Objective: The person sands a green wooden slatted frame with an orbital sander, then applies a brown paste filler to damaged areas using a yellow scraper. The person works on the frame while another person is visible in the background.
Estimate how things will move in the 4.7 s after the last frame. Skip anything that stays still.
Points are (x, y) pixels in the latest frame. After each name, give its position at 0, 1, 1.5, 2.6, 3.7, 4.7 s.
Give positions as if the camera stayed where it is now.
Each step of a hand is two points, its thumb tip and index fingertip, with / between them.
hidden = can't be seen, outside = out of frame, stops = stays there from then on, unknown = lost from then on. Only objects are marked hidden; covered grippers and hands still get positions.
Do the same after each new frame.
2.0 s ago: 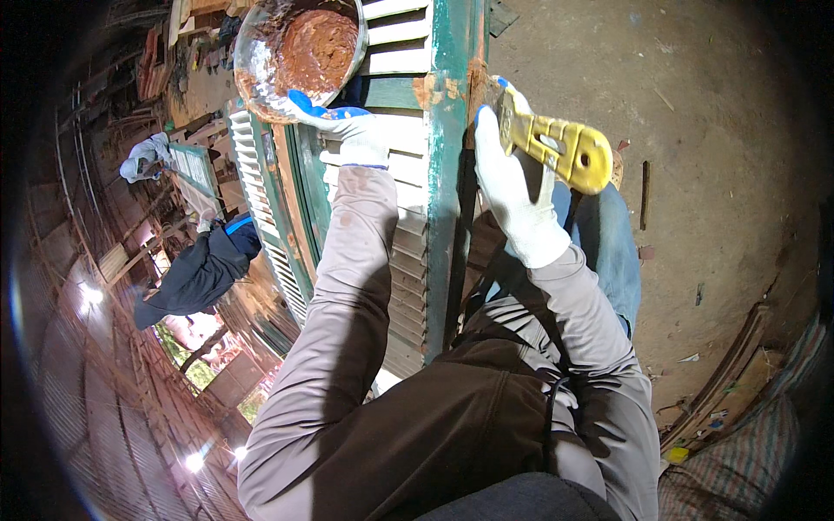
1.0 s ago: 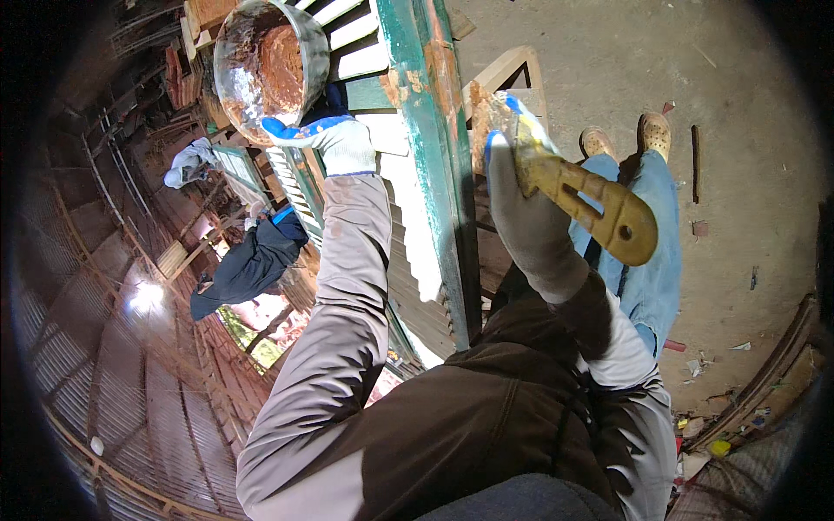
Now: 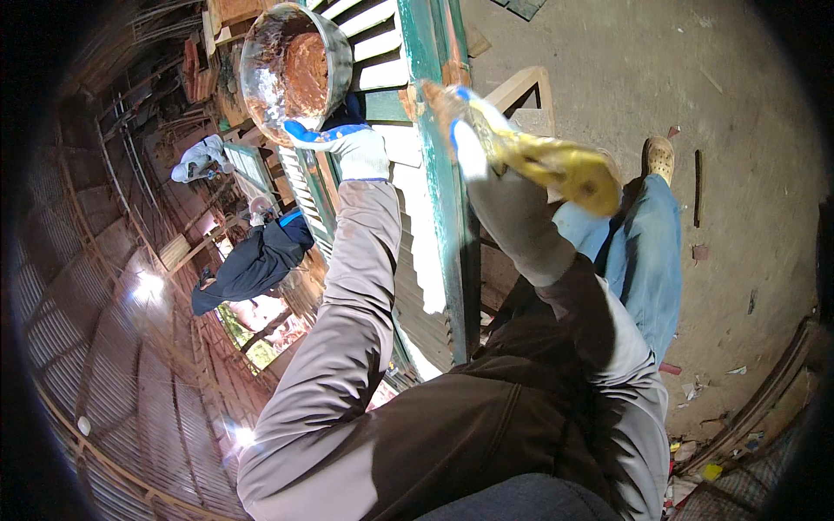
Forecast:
metal bowl of brown filler paste: hidden hidden (309, 87) outside outside outside
yellow-handled scraper: (521, 154) outside outside outside outside outside
right hand: (471, 150)/(474, 143) outside outside outside outside outside

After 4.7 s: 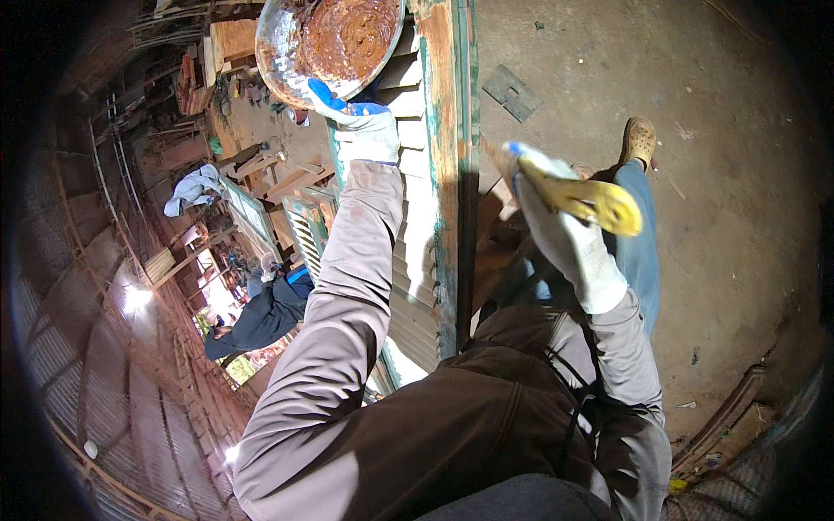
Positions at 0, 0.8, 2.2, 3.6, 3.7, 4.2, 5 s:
metal bowl of brown filler paste: (331, 44) (332, 41) (348, 38) (368, 36) (365, 39) (340, 37) (329, 41)
yellow-handled scraper: (563, 193) (475, 194) (526, 140) (607, 53) (603, 62) (509, 93) (503, 120)
left hand: (374, 57)/(318, 46) (365, 73)/(310, 66) (374, 101)/(321, 90) (406, 91)/(359, 77) (402, 94)/(356, 79) (368, 98)/(315, 90) (359, 118)/(304, 112)
right hand: (517, 183)/(519, 151) (465, 143)/(461, 108) (468, 111)/(465, 79) (552, 32)/(554, 5) (554, 41)/(557, 11) (500, 73)/(497, 48) (498, 90)/(495, 65)

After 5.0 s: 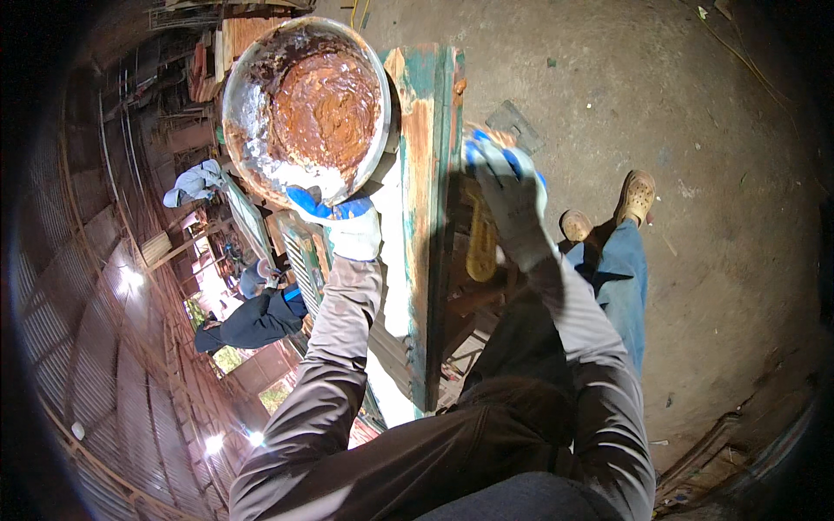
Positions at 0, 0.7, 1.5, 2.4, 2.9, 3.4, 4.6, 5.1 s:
metal bowl of brown filler paste: (306, 112) (305, 113) (307, 112) (314, 110) (323, 108) (330, 107) (299, 113) (291, 117)
yellow-handled scraper: (481, 206) (530, 177) (522, 217) (534, 217) (445, 223) (447, 213) (516, 253) (497, 186)
left hand: (336, 203)/(284, 189) (332, 207)/(283, 185) (335, 196)/(279, 192) (343, 194)/(295, 176) (351, 182)/(314, 166) (355, 192)/(301, 181) (311, 200)/(276, 163) (304, 206)/(266, 172)
right hand: (481, 169)/(479, 145) (495, 143)/(496, 116) (501, 170)/(508, 141) (530, 172)/(517, 131) (472, 201)/(463, 159) (464, 181)/(446, 142) (510, 206)/(505, 169) (470, 160)/(476, 133)

